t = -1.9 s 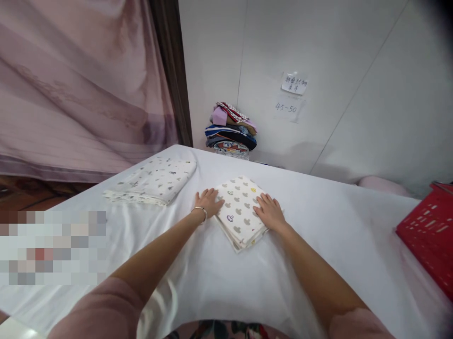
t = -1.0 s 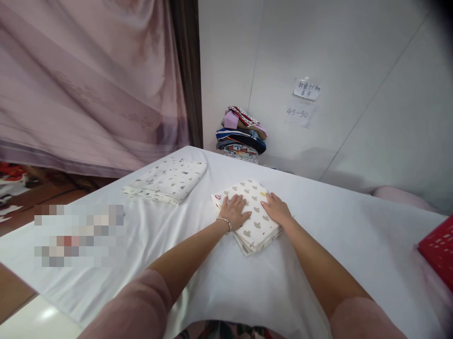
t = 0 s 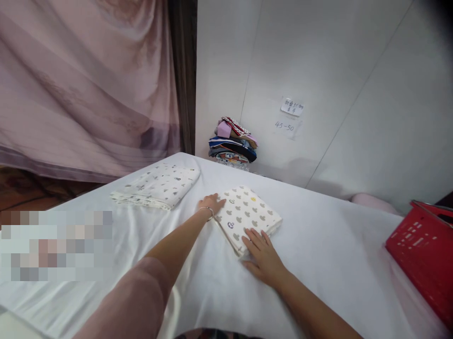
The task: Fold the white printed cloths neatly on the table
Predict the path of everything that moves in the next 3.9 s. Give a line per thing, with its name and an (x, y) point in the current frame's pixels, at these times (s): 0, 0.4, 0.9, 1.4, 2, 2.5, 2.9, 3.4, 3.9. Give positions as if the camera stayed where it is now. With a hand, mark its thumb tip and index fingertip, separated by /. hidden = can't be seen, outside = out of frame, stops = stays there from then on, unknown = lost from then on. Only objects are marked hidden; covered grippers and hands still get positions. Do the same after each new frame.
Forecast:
folded white cloth with gray and yellow prints: (246, 218) (243, 224) (244, 226) (244, 226) (243, 227) (242, 227) (239, 227) (237, 231) (245, 253)
left hand: (225, 200)/(219, 197) (219, 218)/(209, 218) (233, 228)/(230, 214) (233, 225)/(230, 212) (234, 220)/(230, 208) (227, 210)/(218, 200) (225, 205)/(219, 198) (229, 222)/(227, 210) (229, 246)/(230, 229)
right hand: (248, 262)/(242, 240) (274, 262)/(257, 249) (241, 267)/(240, 239) (251, 277)/(248, 249) unknown

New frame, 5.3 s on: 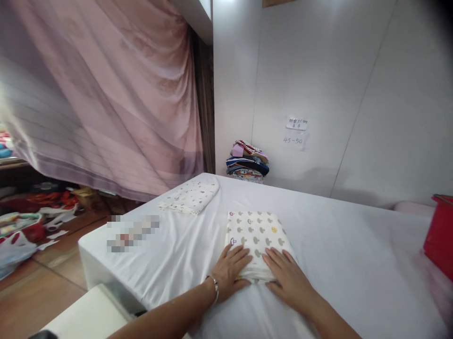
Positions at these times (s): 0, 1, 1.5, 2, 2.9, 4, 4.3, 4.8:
left hand: (247, 284)/(254, 258) (251, 280)/(255, 255) (245, 280)/(251, 260) (247, 280)/(251, 256) (244, 295)/(245, 260) (221, 278)/(235, 260) (246, 258)/(247, 242) (246, 258)/(245, 241)
right hand: (271, 284)/(261, 256) (272, 277)/(264, 254) (268, 284)/(262, 266) (269, 279)/(262, 264) (271, 310)/(266, 282) (291, 305)/(272, 278) (266, 246)/(268, 231) (266, 240)/(271, 230)

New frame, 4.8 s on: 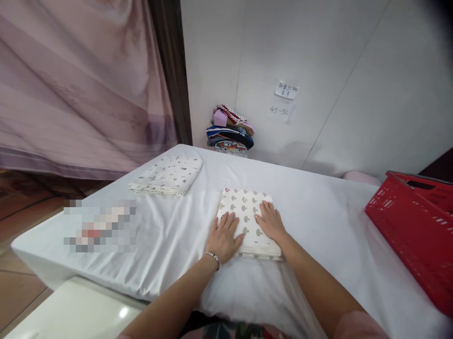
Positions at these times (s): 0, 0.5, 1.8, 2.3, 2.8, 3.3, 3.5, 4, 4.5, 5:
left hand: (242, 235)/(239, 219) (226, 229)/(225, 219) (242, 249)/(243, 240) (244, 248)/(245, 246) (246, 254)/(247, 244) (242, 253)/(246, 248) (242, 249)/(242, 245) (238, 239)/(239, 243) (239, 234)/(239, 221) (255, 237)/(251, 221)
right hand: (257, 215)/(260, 205) (272, 226)/(273, 214) (271, 252)/(266, 245) (271, 254)/(266, 249) (267, 258)/(262, 248) (268, 258)/(262, 250) (267, 257)/(261, 252) (258, 254)/(251, 250) (254, 215)/(256, 205) (275, 202)/(272, 196)

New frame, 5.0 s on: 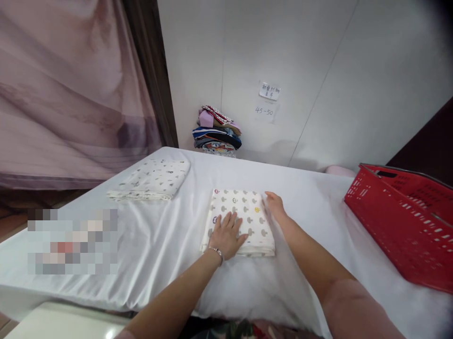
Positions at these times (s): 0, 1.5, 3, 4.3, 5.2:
folded white cloth with gray and yellow prints: (239, 221) (239, 222) (257, 227) (253, 231) (257, 227)
left hand: (247, 236)/(242, 221) (246, 236)/(243, 221) (236, 245)/(228, 234) (243, 210)/(238, 200) (234, 227)/(224, 218)
right hand: (265, 200)/(262, 194) (264, 194)/(260, 188) (279, 223)/(282, 207) (256, 214)/(256, 202) (274, 220)/(277, 211)

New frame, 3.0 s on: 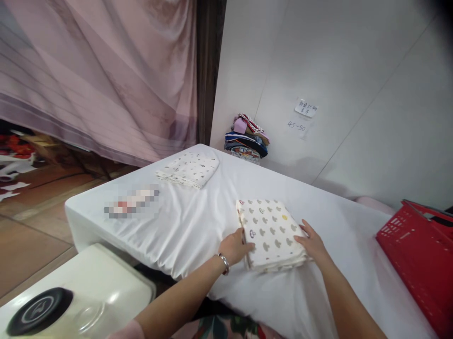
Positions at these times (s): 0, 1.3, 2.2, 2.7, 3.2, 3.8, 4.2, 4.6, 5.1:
folded white cloth with gray and yellow prints: (271, 233) (266, 236) (271, 233) (265, 225) (254, 214) stops
left hand: (249, 243)/(243, 231) (261, 213)/(257, 203) (250, 226)/(241, 215) (247, 212)/(236, 200) (233, 223)/(225, 212) (236, 236)/(237, 224) (240, 236)/(242, 229) (249, 235)/(250, 231) (249, 231)/(248, 233)
right hand: (294, 236)/(300, 222) (273, 220)/(274, 209) (290, 232)/(294, 224) (284, 225)/(286, 218) (274, 222)/(281, 215) (274, 239)/(276, 228) (270, 241)/(267, 233) (264, 239)/(260, 233) (267, 240)/(262, 232)

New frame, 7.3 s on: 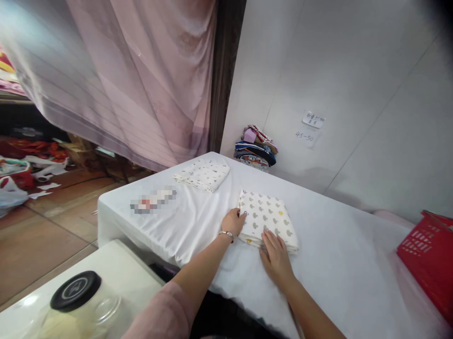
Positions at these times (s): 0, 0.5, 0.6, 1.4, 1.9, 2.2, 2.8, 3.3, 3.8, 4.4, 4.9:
left hand: (245, 213)/(241, 212) (238, 210)/(241, 212) (237, 211)/(240, 210) (239, 214)/(240, 213) (243, 214)/(242, 217) (242, 211)/(240, 217) (241, 211)/(241, 214) (241, 208)/(241, 211) (238, 206)/(238, 211) (243, 211)/(238, 212) (243, 210)/(238, 210)
right hand: (264, 250)/(260, 234) (253, 206)/(255, 199) (253, 208)/(254, 202) (254, 208)/(253, 205) (254, 208)/(254, 204) (251, 208)/(252, 204) (250, 209)/(252, 204) (249, 210)/(250, 204) (249, 210)/(250, 204) (257, 208)/(258, 202) (272, 209)/(275, 203)

